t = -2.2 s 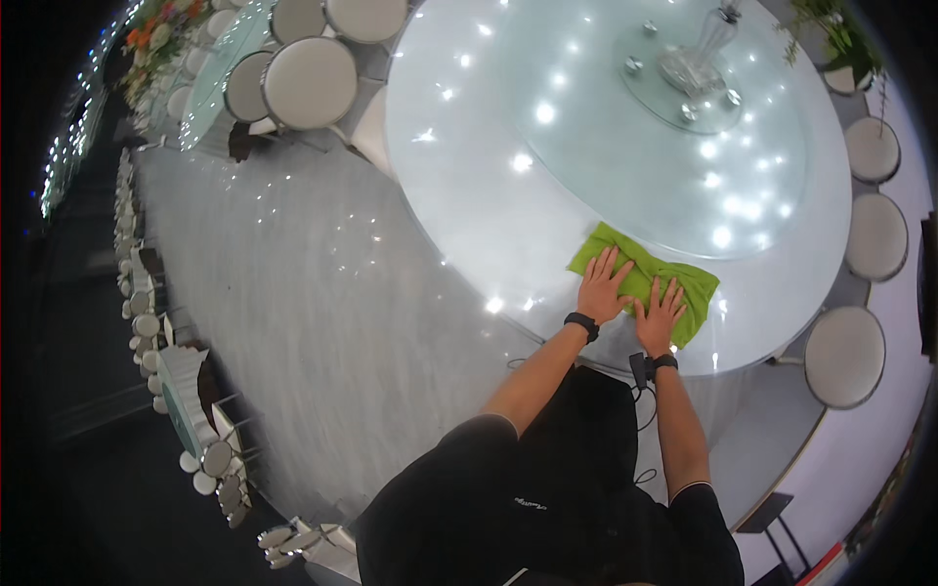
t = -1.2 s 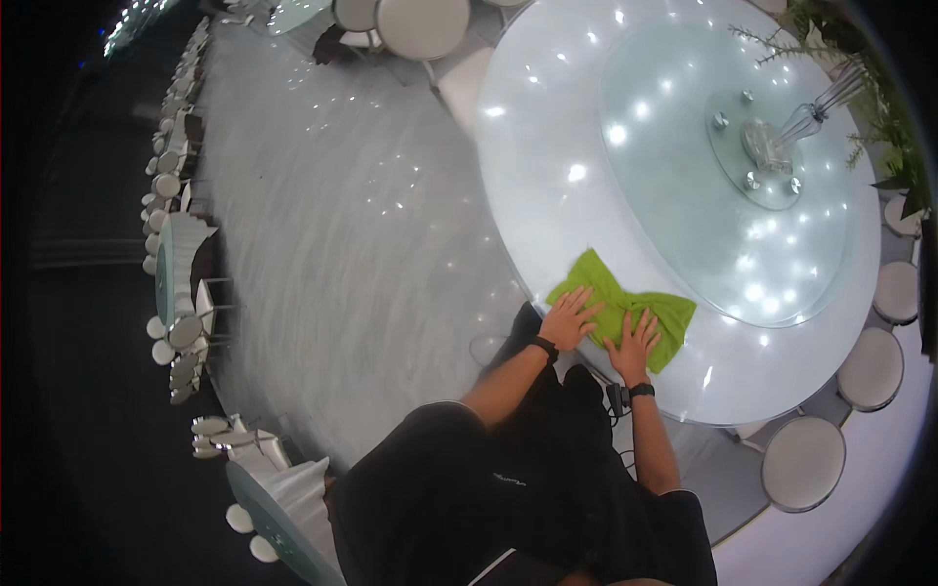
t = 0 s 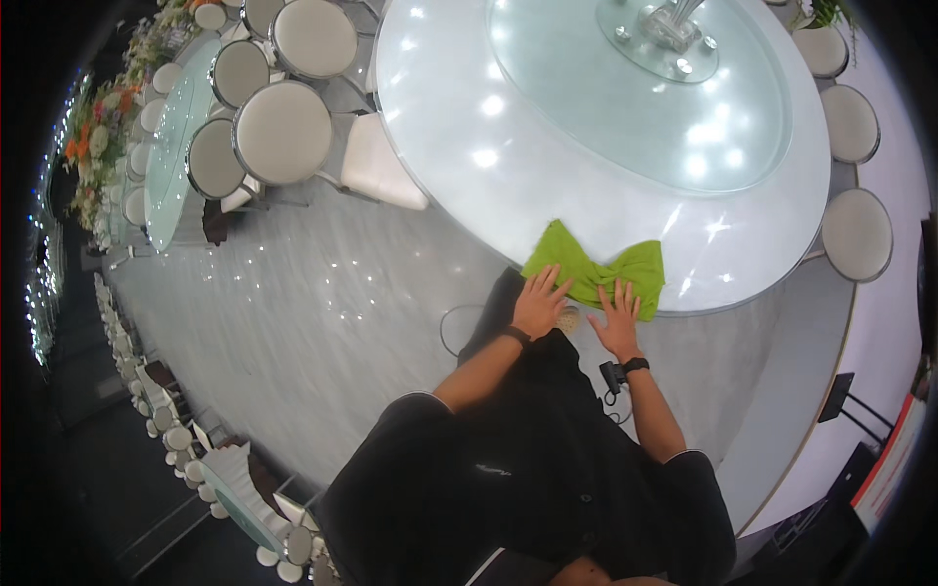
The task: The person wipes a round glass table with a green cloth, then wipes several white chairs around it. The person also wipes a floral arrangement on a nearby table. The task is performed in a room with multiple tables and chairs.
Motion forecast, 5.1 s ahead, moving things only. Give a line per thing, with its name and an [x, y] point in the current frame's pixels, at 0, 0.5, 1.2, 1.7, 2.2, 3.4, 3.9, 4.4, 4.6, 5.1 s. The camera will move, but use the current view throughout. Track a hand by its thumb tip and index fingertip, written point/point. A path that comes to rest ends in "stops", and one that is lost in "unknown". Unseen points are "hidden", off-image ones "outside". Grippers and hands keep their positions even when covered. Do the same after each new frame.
green cloth: [595, 274] [518, 172] [507, 191] [508, 224] [460, 100] [564, 246] [632, 250] [720, 250] [707, 258] [729, 241]
left hand: [566, 301]/[571, 277] [482, 188]/[489, 168] [466, 219]/[479, 198] [465, 244]/[482, 226] [426, 118]/[435, 98] [519, 255]/[540, 241] [595, 259]/[618, 243] [687, 258]/[712, 240] [670, 275]/[696, 256] [695, 258]/[709, 239]
right hand: [588, 316]/[599, 286] [509, 206]/[523, 177] [485, 224]/[504, 200] [485, 252]/[508, 235] [441, 124]/[459, 102] [524, 265]/[549, 255] [603, 269]/[627, 262] [694, 265]/[715, 260] [682, 276]/[705, 270] [714, 271]/[730, 253]

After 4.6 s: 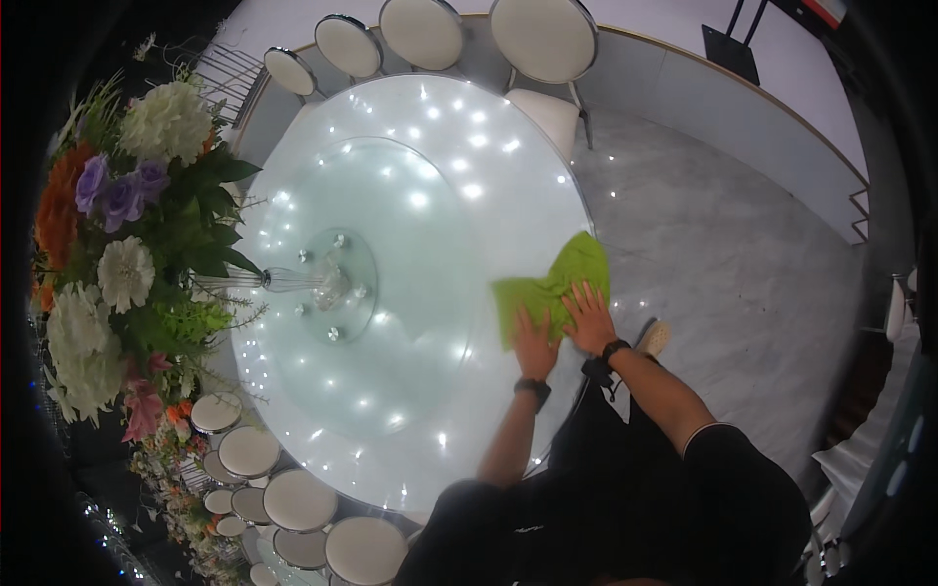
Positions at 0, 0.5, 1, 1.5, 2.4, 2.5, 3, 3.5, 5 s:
green cloth: [551, 290] [540, 254] [548, 234] [510, 175] [525, 51] [539, 17] [543, 17] [515, 15] [504, 24]
left hand: [560, 336]/[547, 306] [551, 299]/[535, 279] [586, 272]/[561, 256] [526, 201]/[507, 190] [542, 71]/[531, 76] [554, 40]/[542, 46] [576, 23]/[547, 25] [545, 7]/[523, 17] [525, 8]/[522, 16]
right hand: [562, 328]/[562, 295] [566, 285]/[551, 258] [578, 254]/[556, 233] [541, 184]/[517, 165] [542, 38]/[533, 38] [555, 9]/[546, 5] [561, 17]/[544, 5] [524, 10]/[505, 7] [498, 23]/[486, 30]

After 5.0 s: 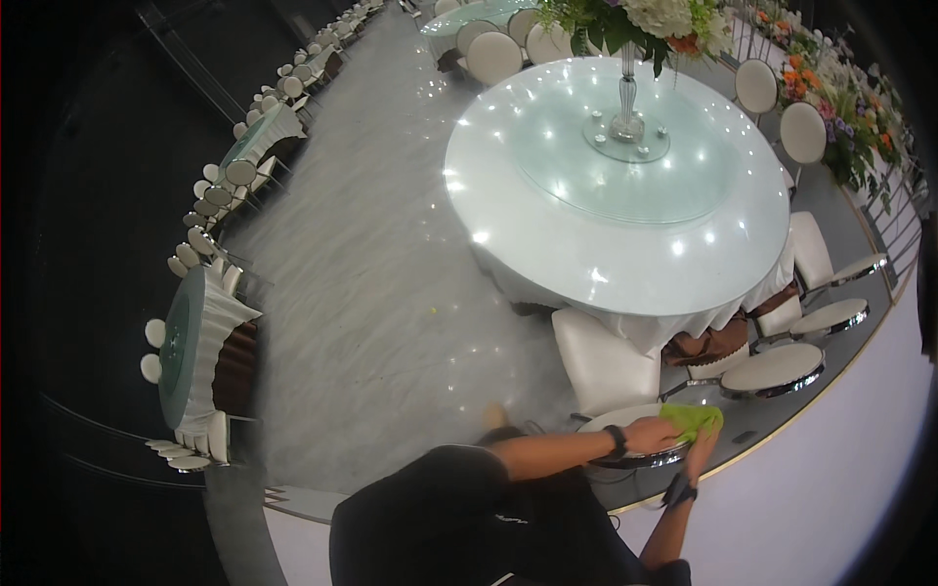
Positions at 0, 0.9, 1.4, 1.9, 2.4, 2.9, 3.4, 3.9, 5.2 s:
green cloth: [690, 420] [641, 453] [570, 304] [563, 268] [576, 269] [514, 202] [517, 218] [515, 223] [475, 198]
left hand: [674, 444]/[674, 437] [584, 444]/[594, 438] [537, 302]/[548, 292] [509, 263]/[520, 260] [519, 256]/[537, 257] [473, 186]/[488, 185] [484, 231]/[504, 221] [483, 213]/[499, 212] [439, 192]/[455, 196]
right hand: [700, 427]/[709, 415] [624, 456]/[635, 454] [584, 321]/[594, 321] [558, 275]/[575, 265] [569, 272]/[591, 271] [501, 205]/[525, 205] [508, 228]/[532, 230] [509, 233]/[530, 241] [457, 202]/[472, 211]

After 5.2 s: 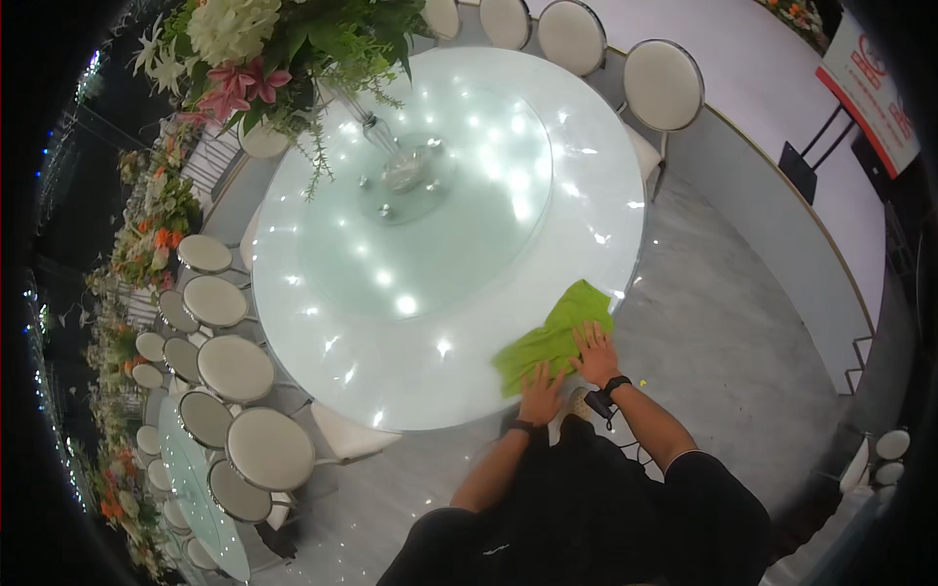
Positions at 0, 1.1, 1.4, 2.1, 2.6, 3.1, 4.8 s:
green cloth: [554, 337] [429, 368] [489, 376] [402, 360] [426, 365] [475, 396] [806, 481]
left hand: [564, 399]/[562, 369] [439, 420]/[432, 396] [483, 428]/[486, 403] [381, 399]/[385, 379] [404, 390]/[409, 368] [465, 409]/[477, 398] [806, 454]/[811, 450]
right hand: [569, 359]/[575, 328] [443, 391]/[439, 364] [502, 404]/[506, 379] [403, 387]/[406, 363] [442, 400]/[437, 381] [502, 428]/[504, 413] [806, 499]/[806, 495]

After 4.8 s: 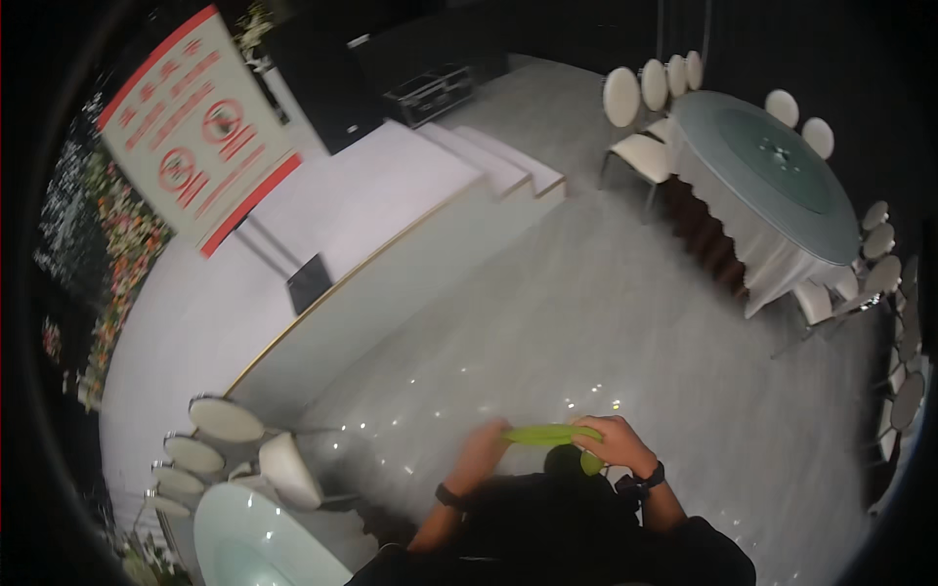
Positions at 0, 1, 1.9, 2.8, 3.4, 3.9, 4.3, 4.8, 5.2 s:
green cloth: [554, 437] [614, 185] [605, 97] [620, 83] [625, 90] [618, 96] [618, 94] [624, 94] [628, 85]
left hand: [513, 441]/[511, 429] [572, 183]/[576, 181] [570, 92]/[571, 94] [614, 81]/[616, 85] [619, 95]/[617, 95] [608, 105]/[609, 108] [607, 98]/[609, 101] [619, 93]/[620, 99] [620, 84]/[625, 86]
right hand: [577, 442]/[577, 432] [638, 183]/[639, 185] [624, 92]/[627, 97] [618, 86]/[627, 85] [614, 89]/[627, 88] [611, 92]/[621, 90] [610, 90]/[620, 89] [619, 91]/[629, 94] [625, 84]/[631, 86]

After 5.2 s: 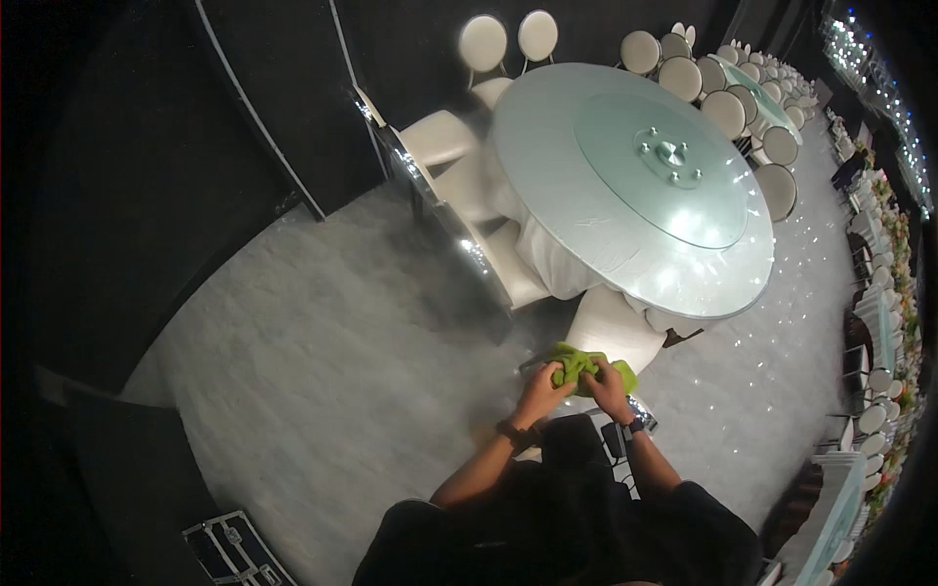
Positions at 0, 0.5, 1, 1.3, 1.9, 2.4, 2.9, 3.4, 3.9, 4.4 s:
green cloth: [586, 368] [521, 282] [476, 244] [476, 243] [476, 241] [465, 234] [478, 227] [494, 276] [478, 241] [412, 150]
left hand: [571, 383]/[563, 366] [506, 301]/[498, 273] [438, 230]/[447, 212] [441, 152]/[449, 132] [285, 193]/[287, 178] [261, 196]/[267, 186] [350, 154]/[363, 151] [474, 286]/[499, 267] [441, 226]/[460, 222] [395, 143]/[404, 138]
right hand: [582, 374]/[587, 359] [542, 286]/[544, 273] [472, 260]/[475, 236] [470, 247]/[473, 224] [475, 259]/[478, 232] [469, 250]/[469, 224] [463, 256]/[475, 232] [490, 293]/[510, 277] [453, 241]/[475, 230] [406, 157]/[417, 153]

